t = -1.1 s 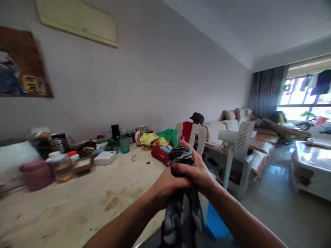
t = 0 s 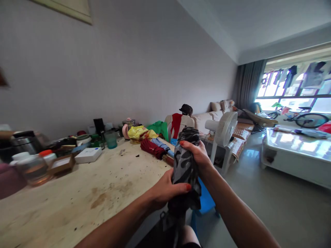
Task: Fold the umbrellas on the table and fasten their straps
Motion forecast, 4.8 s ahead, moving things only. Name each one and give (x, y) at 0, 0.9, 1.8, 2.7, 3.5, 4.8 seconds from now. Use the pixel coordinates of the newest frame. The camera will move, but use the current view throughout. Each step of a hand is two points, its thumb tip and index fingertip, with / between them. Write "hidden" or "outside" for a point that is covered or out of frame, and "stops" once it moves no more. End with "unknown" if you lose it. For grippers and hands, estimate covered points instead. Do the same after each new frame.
gray and black camouflage umbrella: (184, 176) (186, 166) (189, 156) (191, 176) (193, 179) (191, 174)
left hand: (193, 188)/(191, 179) (190, 188)/(186, 185) (185, 182)/(183, 172) (175, 175)/(172, 186) (180, 168)/(176, 179) (194, 197)/(195, 180)
right hand: (180, 142)/(184, 141) (191, 146)/(188, 146) (181, 150)/(184, 151) (187, 157)/(186, 161) (191, 159)/(190, 163) (191, 178)/(182, 170)

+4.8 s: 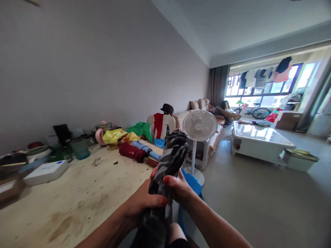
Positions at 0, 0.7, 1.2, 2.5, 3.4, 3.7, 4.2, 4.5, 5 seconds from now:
gray and black camouflage umbrella: (165, 176) (155, 176) (156, 173) (139, 168) (146, 162) (145, 159) (146, 163) (139, 158) (145, 159)
left hand: (166, 200)/(171, 180) (154, 195)/(156, 185) (152, 196)/(155, 186) (137, 181)/(143, 175) (145, 183)/(148, 166) (148, 173)/(144, 166) (147, 184)/(146, 163) (143, 177)/(144, 165) (146, 177)/(142, 170)
right hand: (164, 180)/(157, 173) (161, 164)/(164, 164) (155, 177)/(158, 177) (169, 167)/(165, 167) (154, 164)/(158, 168) (148, 173)/(155, 179) (146, 172)/(152, 178) (154, 166)/(159, 172) (147, 167)/(153, 172)

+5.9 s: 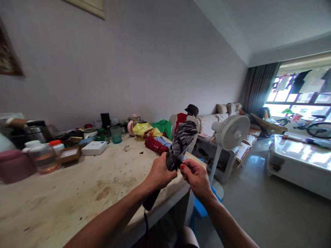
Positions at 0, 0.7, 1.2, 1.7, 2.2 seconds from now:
gray and black camouflage umbrella: (175, 154) (177, 155) (164, 150) (173, 140) (174, 145)
left hand: (173, 170)/(171, 162) (183, 172)/(178, 167) (170, 157)/(168, 155) (167, 159)/(163, 157) (174, 169)/(172, 167)
right hand: (179, 165)/(181, 168) (175, 164)/(174, 164) (172, 169)/(170, 156) (179, 149)/(176, 140) (181, 152)/(178, 147)

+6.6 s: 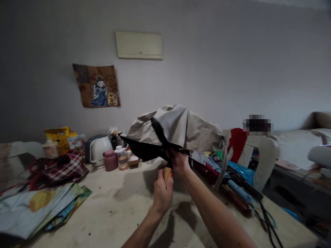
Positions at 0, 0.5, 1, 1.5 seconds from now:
beige umbrella with black lining and wooden handle: (175, 136) (181, 124) (180, 114) (192, 54)
left hand: (172, 174)/(170, 175) (170, 175)/(168, 179) (185, 169)/(181, 176) (188, 180)/(188, 190)
right hand: (168, 146)/(172, 149) (173, 132)/(177, 135) (179, 115)/(182, 120) unknown

